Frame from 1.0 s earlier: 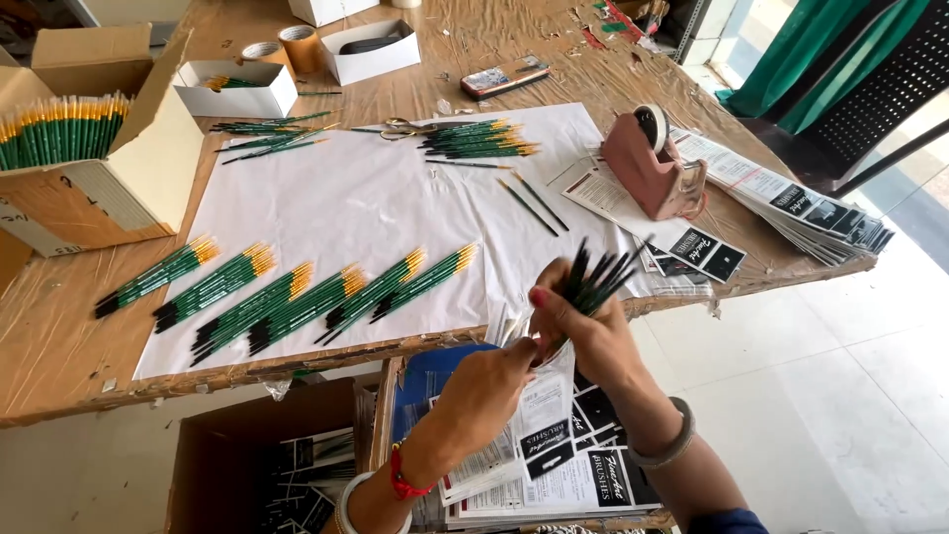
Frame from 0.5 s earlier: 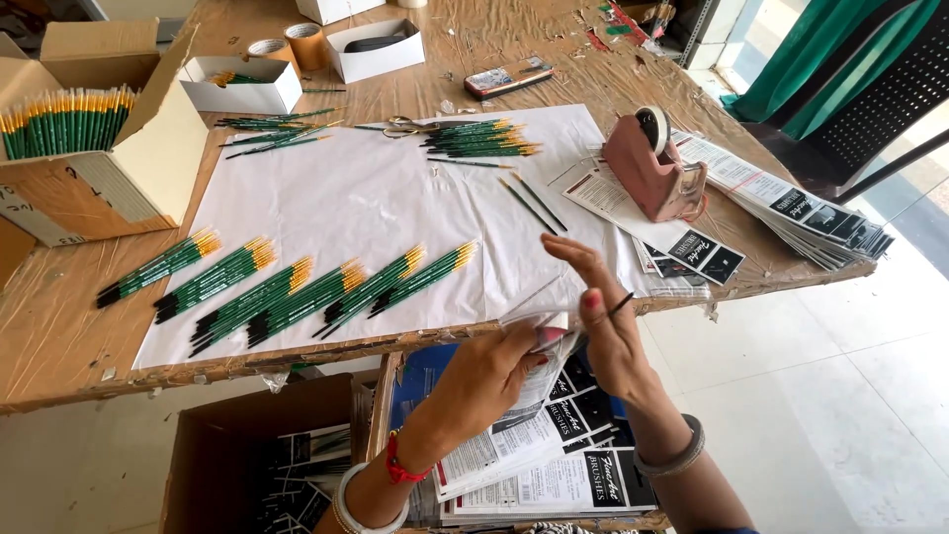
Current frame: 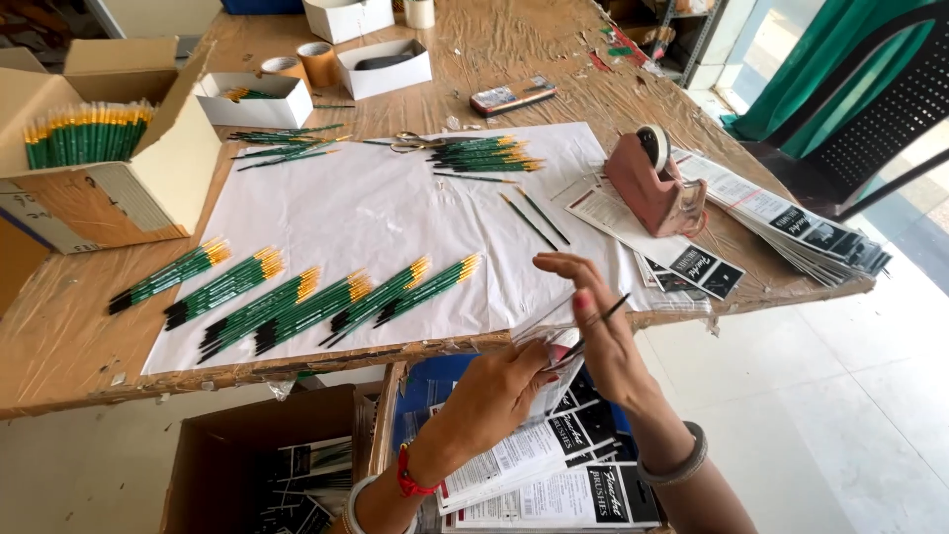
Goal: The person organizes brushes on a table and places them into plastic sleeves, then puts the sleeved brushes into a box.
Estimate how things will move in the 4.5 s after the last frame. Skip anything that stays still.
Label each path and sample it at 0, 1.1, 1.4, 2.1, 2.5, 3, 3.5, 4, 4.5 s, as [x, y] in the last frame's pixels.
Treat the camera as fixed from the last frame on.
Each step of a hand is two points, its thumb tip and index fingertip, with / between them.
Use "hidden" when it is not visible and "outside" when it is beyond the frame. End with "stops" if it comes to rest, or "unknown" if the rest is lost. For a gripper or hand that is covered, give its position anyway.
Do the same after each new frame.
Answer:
bunch of green paintbrushes: [429, 289] [429, 289] [429, 289] [429, 289] [429, 299] [516, 221] [591, 316] hidden hidden
printed plastic brush sleeve: [549, 386] [548, 412] [537, 406] [511, 393] [511, 393] [511, 393] hidden hidden hidden
printed plastic brush sleeve: hidden [426, 375] [508, 405] [516, 435] [491, 435] [482, 434] [473, 372] [506, 404] [518, 397]
left hand: [545, 374]/[547, 358] [439, 380]/[442, 337] [519, 421]/[529, 394] [529, 483]/[536, 460] [508, 476]/[513, 453] [495, 463]/[501, 440] [503, 386]/[507, 367] [519, 371]/[509, 351] [479, 317]/[476, 304]
right hand: [587, 293]/[550, 260] [570, 430]/[559, 420] [551, 416]/[526, 381] [458, 293]/[455, 253] [420, 319]/[424, 294] [497, 239]/[507, 237] [559, 307]/[551, 342] [530, 330]/[507, 290] [544, 396]/[537, 373]

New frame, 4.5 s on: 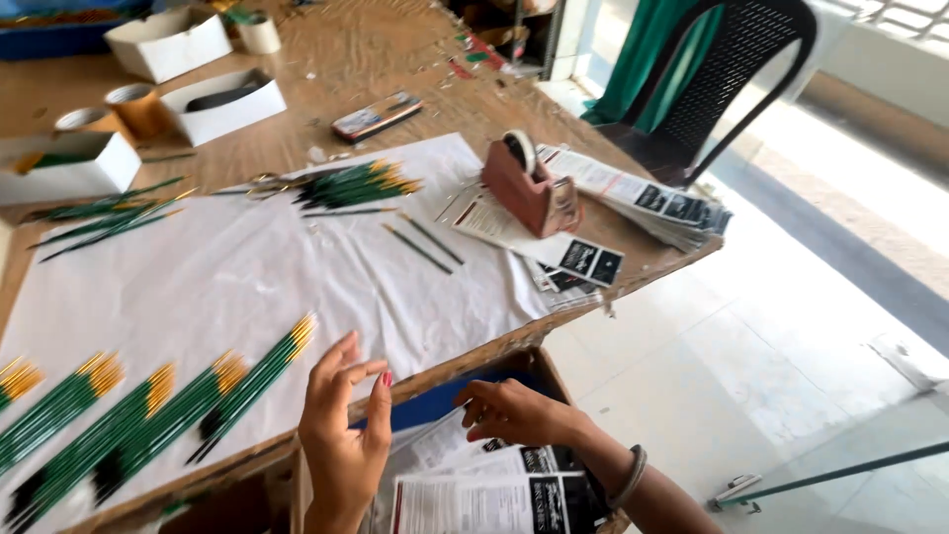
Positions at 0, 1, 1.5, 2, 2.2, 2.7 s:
sheaf of printed plastic sleeves: [630, 191] [630, 191] [630, 191] [621, 172] [618, 170] [660, 158]
left hand: [383, 379]/[376, 365] [638, 248]/[629, 246] [670, 208]/[668, 203] [656, 199]/[660, 198] [651, 194]/[654, 194] [708, 174]/[710, 180]
right hand: [473, 434]/[463, 409] [693, 230]/[687, 214] [692, 229]/[698, 201] [691, 239]/[691, 199] [690, 237]/[684, 202] [669, 233]/[673, 219]

